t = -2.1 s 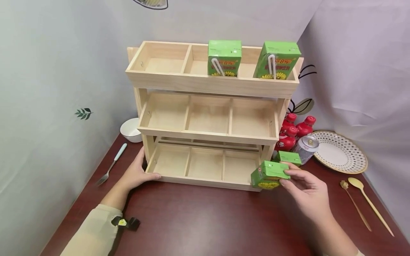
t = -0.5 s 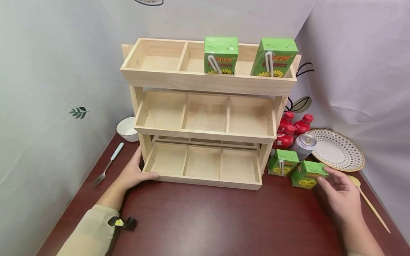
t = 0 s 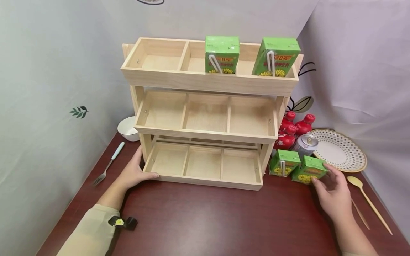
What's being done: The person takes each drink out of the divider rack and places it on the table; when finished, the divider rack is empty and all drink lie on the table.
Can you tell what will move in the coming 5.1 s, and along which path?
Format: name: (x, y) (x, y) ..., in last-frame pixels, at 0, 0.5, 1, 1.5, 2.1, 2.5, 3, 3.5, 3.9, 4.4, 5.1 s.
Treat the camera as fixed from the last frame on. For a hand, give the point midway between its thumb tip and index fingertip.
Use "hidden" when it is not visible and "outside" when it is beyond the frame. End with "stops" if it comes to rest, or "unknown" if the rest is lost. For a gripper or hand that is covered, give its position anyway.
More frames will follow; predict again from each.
green juice carton: (276, 58) (276, 58) (276, 58) (276, 58) (276, 58) (276, 58) (276, 58) (276, 58) (278, 57) (278, 58) (290, 59)
right hand: (320, 175) (321, 171) (334, 169) (347, 157) (322, 111) (301, 78) (288, 49) (279, 46) (280, 51) (282, 52) (301, 55)

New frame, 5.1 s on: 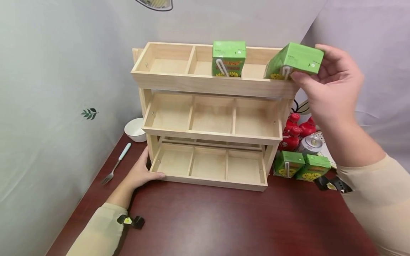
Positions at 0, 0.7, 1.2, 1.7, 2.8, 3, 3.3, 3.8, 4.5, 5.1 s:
green juice carton: (294, 63) (313, 62) (322, 67) (331, 85) (310, 145) (307, 153) (301, 165) (296, 178) (293, 181) (293, 180)
right hand: (305, 59) (328, 63) (339, 69) (349, 86) (326, 145) (323, 154) (317, 165) (307, 176) (303, 178) (303, 177)

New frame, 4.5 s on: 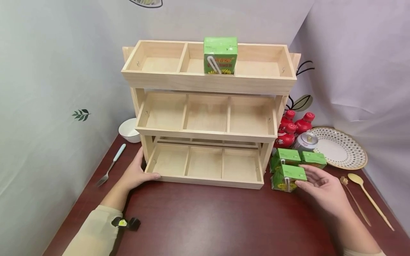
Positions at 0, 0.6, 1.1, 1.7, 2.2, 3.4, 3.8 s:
right hand: (299, 175) (299, 175) (300, 175) (303, 172) (305, 151) (254, 69) (236, 56)

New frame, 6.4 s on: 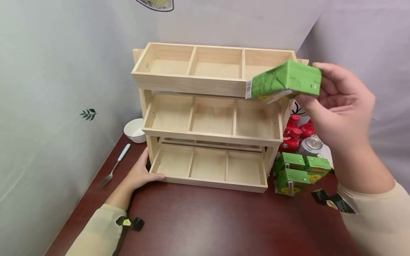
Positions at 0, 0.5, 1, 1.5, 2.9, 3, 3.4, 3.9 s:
green juice carton: (284, 82) (299, 108) (312, 137) (324, 157) (331, 184) (327, 185) (320, 187) (317, 186)
right hand: (307, 79) (325, 109) (336, 142) (349, 162) (350, 186) (345, 186) (336, 187) (333, 185)

